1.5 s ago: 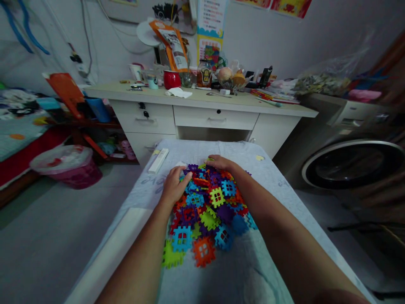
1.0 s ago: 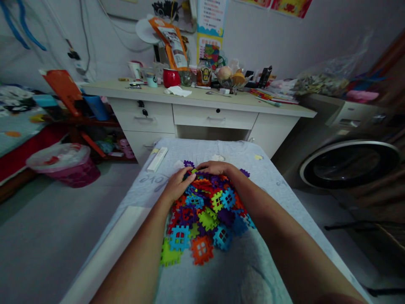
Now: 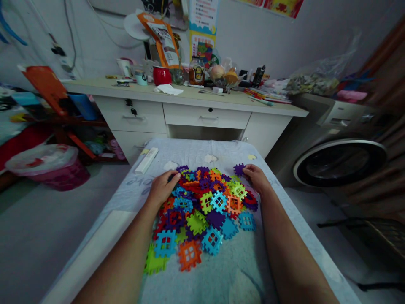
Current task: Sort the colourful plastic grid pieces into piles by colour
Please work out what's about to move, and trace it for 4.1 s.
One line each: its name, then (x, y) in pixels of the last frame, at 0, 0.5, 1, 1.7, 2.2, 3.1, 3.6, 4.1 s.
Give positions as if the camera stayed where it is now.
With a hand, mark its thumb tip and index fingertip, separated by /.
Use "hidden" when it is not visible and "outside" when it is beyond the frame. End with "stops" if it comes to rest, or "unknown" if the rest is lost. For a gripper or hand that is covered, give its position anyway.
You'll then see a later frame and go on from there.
purple grid piece: (239, 170) (237, 168) (237, 168) (210, 153) stops
lime green grid piece: (235, 183) (235, 183) (235, 183) (235, 183) (235, 183) (236, 179) (248, 161) (248, 161)
right hand: (242, 170)/(244, 171) (242, 171)/(243, 169) (240, 172)/(244, 169) (215, 155)/(218, 152) (234, 176)/(234, 174) (241, 182)/(241, 177) (249, 164)/(253, 163) (250, 170)/(247, 167)

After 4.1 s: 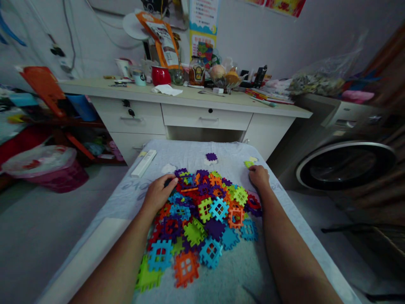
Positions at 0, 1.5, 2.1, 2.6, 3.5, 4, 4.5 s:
lime green grid piece: (249, 164) (245, 157) (245, 157) (244, 156) (240, 157) stops
lime green window grid piece: (240, 196) (240, 196) (240, 196) (240, 196) (242, 181) (247, 162) (243, 159)
right hand: (252, 173)/(249, 170) (242, 169)/(243, 163) (218, 166)/(213, 161) (245, 163)/(244, 157) (244, 178)/(247, 177) (249, 165)/(254, 162) (251, 169)/(250, 168)

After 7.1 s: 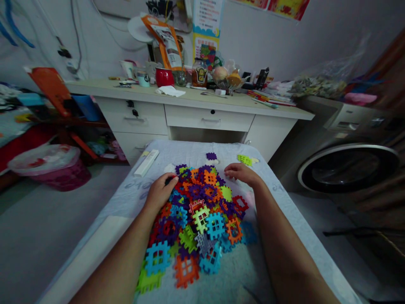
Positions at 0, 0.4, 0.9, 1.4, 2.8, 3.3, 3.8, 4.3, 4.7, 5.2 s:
purple grid piece: (221, 181) (221, 178) (226, 169) (221, 155) stops
purple grid piece: hidden hidden (205, 169) (205, 169) (205, 169) (205, 168) (219, 155) stops
lime green grid piece: hidden hidden hidden (211, 169) (211, 169) (211, 169) (211, 169) (211, 169) (209, 168) (225, 165)
right hand: (227, 174)/(226, 173) (223, 178)/(222, 174) (229, 168)/(232, 167) (224, 159)/(227, 156) (221, 164)/(218, 162) (209, 172)/(208, 168) (219, 158)/(223, 160) (221, 160)/(223, 158) (212, 171)/(212, 168) (228, 162)/(227, 161)

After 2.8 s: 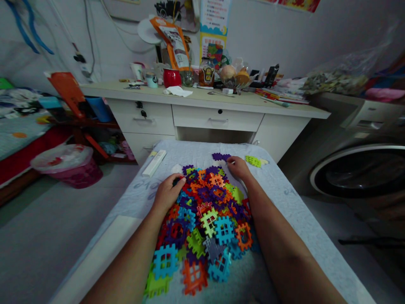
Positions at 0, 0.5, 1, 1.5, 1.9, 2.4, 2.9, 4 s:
purple grid piece: (211, 170) (212, 169) (226, 156) stops
lime green grid piece: (221, 171) (221, 171) (221, 171) (221, 171) (217, 170) (234, 166) (257, 161) (255, 161)
right hand: (229, 165)/(225, 163) (216, 173)/(216, 169) (227, 159)/(231, 161) (229, 161)/(231, 159) (219, 172)/(220, 170) (236, 163)/(235, 162) (266, 159)/(265, 155) (222, 173)/(222, 170)

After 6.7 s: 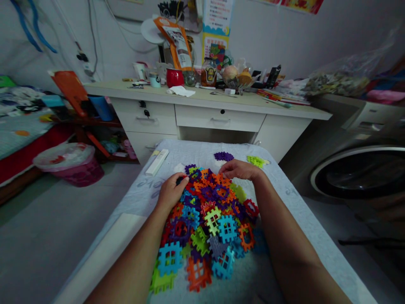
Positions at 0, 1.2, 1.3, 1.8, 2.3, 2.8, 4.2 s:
orange window grid piece: (221, 177) (270, 184) stops
lime green grid piece: (239, 193) (239, 193) (239, 193) (239, 193) (239, 193) (240, 192) (261, 161)
right hand: (224, 178)/(221, 177) (275, 184)/(275, 182) (276, 185)/(275, 183) (274, 181)/(275, 179) (272, 183)/(273, 181) (242, 198)/(239, 185) (264, 158)/(270, 160)

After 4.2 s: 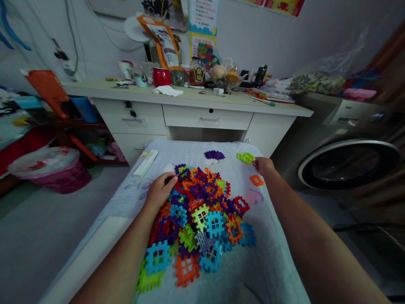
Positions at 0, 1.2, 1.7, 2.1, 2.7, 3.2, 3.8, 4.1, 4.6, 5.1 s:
lime green grid piece: (221, 184) (221, 183) (232, 170) (253, 157) (249, 158) stops
orange grid piece: (211, 177) (211, 177) (211, 177) (211, 177) (211, 177) (212, 175) (222, 168) (248, 168) (259, 179) (260, 177)
right hand: (252, 155)/(258, 157) (225, 186)/(224, 183) (236, 168)/(237, 168) (260, 157)/(260, 158) (253, 160)/(253, 158) (213, 175)/(210, 168) (222, 168)/(220, 165) (245, 165)/(244, 164) (263, 175)/(262, 171) (264, 178)/(263, 175)

